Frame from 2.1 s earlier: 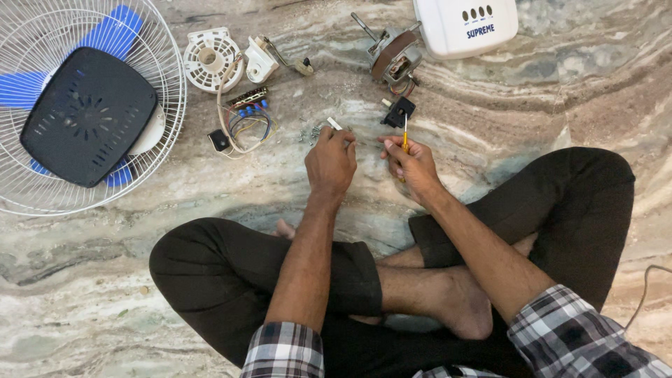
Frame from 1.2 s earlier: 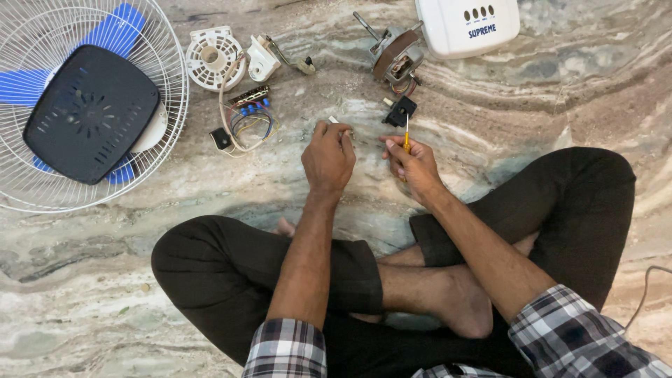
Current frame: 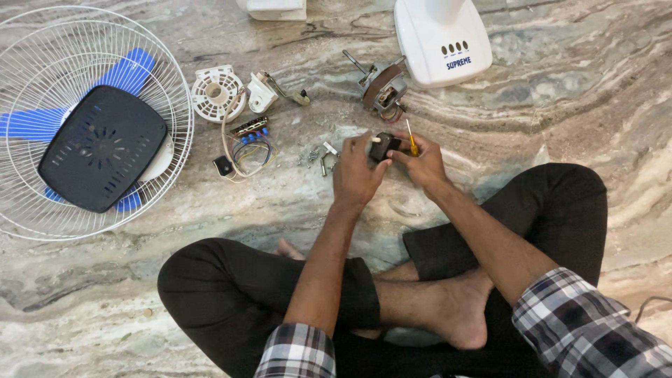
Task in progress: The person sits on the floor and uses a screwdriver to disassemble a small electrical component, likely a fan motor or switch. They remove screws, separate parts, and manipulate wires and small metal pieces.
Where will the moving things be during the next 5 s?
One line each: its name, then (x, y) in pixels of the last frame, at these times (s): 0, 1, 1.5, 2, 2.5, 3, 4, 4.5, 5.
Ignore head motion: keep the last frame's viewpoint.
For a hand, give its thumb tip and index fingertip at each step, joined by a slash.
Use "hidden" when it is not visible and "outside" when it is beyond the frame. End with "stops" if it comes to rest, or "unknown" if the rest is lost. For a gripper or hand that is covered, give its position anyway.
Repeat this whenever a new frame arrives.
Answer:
yellow-handled screwdriver: (413, 142) (411, 147) (413, 147) (417, 155) (407, 142) (389, 138) stops
black gearbox housing: (386, 147) (380, 147) (377, 151) (374, 148) (363, 139) stops
dark gearbox cover with white shaft: (379, 144) (385, 142) (386, 145) (380, 139) (367, 133) stops
left hand: (388, 163)/(368, 133) (378, 160)/(369, 136) (381, 161)/(372, 134) (389, 164)/(358, 130) (373, 141)/(355, 126) (372, 139)/(356, 122) stops
right hand: (391, 155)/(393, 134) (399, 153)/(395, 142) (407, 146)/(397, 144) (422, 140)/(400, 142) (410, 147)/(406, 145) (394, 143)/(393, 143) (393, 143)/(392, 143) (397, 140)/(398, 148) (395, 139)/(395, 150)

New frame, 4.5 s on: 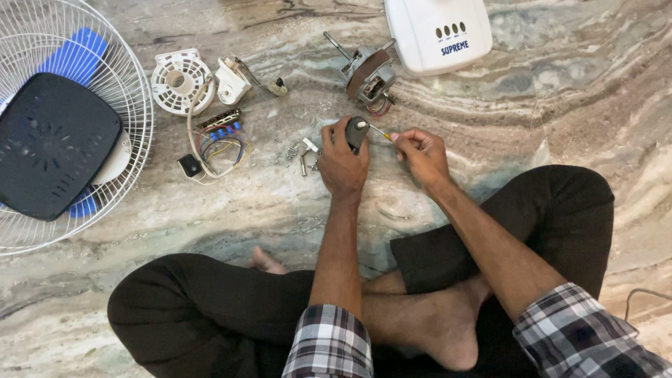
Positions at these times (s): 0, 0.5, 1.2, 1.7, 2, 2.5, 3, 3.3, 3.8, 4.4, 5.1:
yellow-handled screwdriver: (388, 136) (387, 138) (389, 125) (381, 123) (374, 121) (381, 121) stops
right hand: (394, 138)/(395, 146) (392, 136)/(392, 149) (390, 122)/(404, 132) (386, 121)/(404, 119) (392, 114)/(399, 109) (398, 118)/(410, 121) (385, 122)/(413, 110) (386, 125)/(403, 113) (371, 121)/(401, 111) (391, 119)/(390, 112) (393, 117)/(391, 111)

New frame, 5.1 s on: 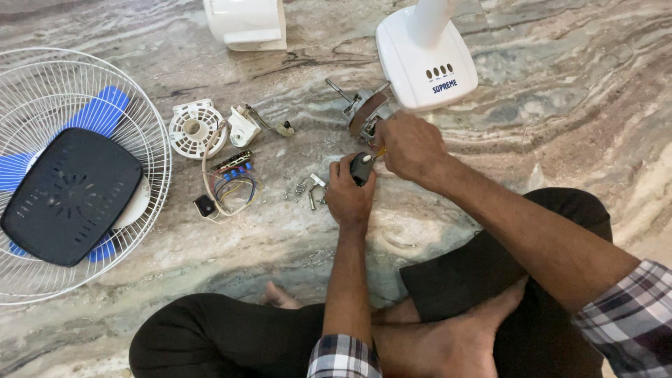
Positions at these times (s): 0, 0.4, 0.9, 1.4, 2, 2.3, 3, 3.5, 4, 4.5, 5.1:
yellow-handled screwdriver: (380, 152) (378, 154) (380, 155) (389, 150) (385, 151) (380, 157) (390, 154) (401, 155) (387, 155) (378, 160) (385, 152)
right hand: (389, 149)/(386, 144) (381, 153)/(404, 149) (380, 153)/(410, 159) (376, 160)/(409, 156) (380, 162)/(404, 155) (382, 155)/(402, 153) (391, 160)/(404, 153) (390, 167)/(394, 162) (380, 165)/(386, 159) (381, 169)/(391, 155) (388, 162)/(393, 150)

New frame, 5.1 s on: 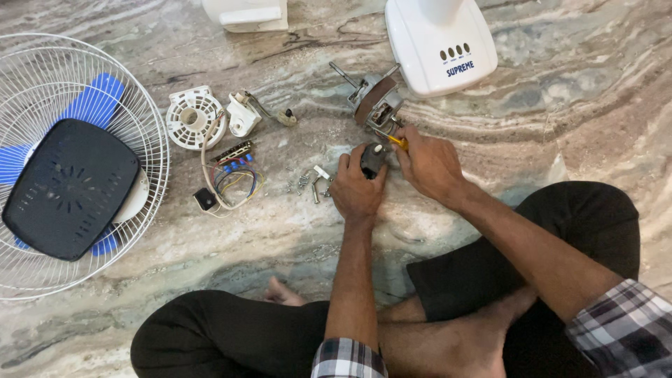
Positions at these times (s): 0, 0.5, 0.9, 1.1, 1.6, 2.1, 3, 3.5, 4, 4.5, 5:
yellow-handled screwdriver: (395, 140) (413, 159) (409, 157) (407, 154) (408, 150) (401, 144) (392, 143) (392, 141) (392, 140) (395, 142) (398, 143)
right hand: (398, 150)/(404, 138) (409, 165)/(418, 153) (404, 158)/(414, 154) (404, 155)/(416, 153) (400, 153)/(410, 147) (394, 154)/(422, 152) (394, 144)/(400, 120) (391, 146)/(398, 126) (394, 143)/(410, 130) (396, 147)/(408, 130) (404, 146)/(412, 126)

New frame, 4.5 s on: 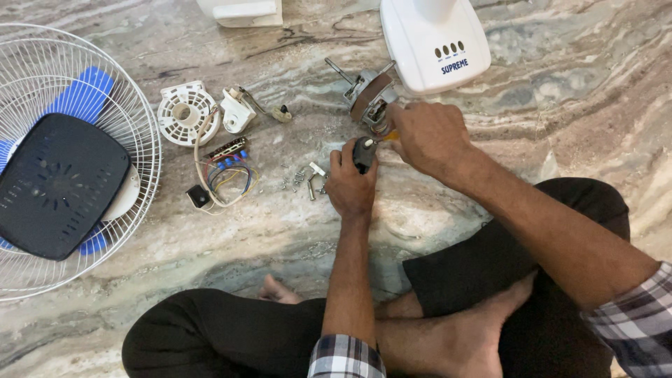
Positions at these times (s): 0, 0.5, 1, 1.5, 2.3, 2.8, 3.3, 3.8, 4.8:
yellow-handled screwdriver: (390, 136) (393, 138) (408, 138) (405, 138) (391, 140) (388, 138) (384, 139) (407, 145) (404, 144)
right hand: (391, 142)/(402, 124) (399, 140)/(406, 121) (388, 142)/(410, 141) (383, 151)/(399, 120) (376, 152)/(383, 143) (374, 152)/(383, 141) (375, 151)/(384, 140) (392, 153)/(397, 149) (396, 148)/(404, 141)

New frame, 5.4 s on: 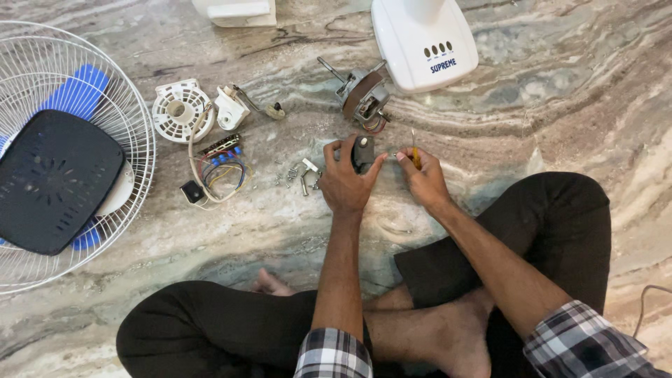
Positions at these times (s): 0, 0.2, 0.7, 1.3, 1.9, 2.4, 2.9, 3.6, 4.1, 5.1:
yellow-handled screwdriver: (415, 155) (414, 155) (415, 154) (420, 152) (422, 151) (444, 155) (358, 184) (361, 184) (423, 166) (435, 164)
dark gearbox cover with white shaft: (363, 147) (365, 146) (368, 145) (335, 139) (399, 164) (399, 164) (399, 164) (399, 164) (400, 168) (406, 155)
left hand: (386, 157)/(353, 135) (386, 158)/(354, 134) (393, 159)/(360, 132) (353, 131)/(333, 133) (336, 125)/(328, 122) (266, 162)/(315, 150) (249, 161)/(292, 154) (253, 158)/(294, 152) (358, 174)/(333, 153) (369, 165)/(350, 143)
right hand: (399, 155)/(396, 159) (397, 156)/(396, 159) (396, 153)/(394, 157) (401, 152)/(402, 157) (402, 151)/(402, 157) (424, 148)/(425, 152) (340, 185)/(345, 184) (338, 188)/(341, 181) (393, 173)/(408, 164) (413, 167)/(414, 160)

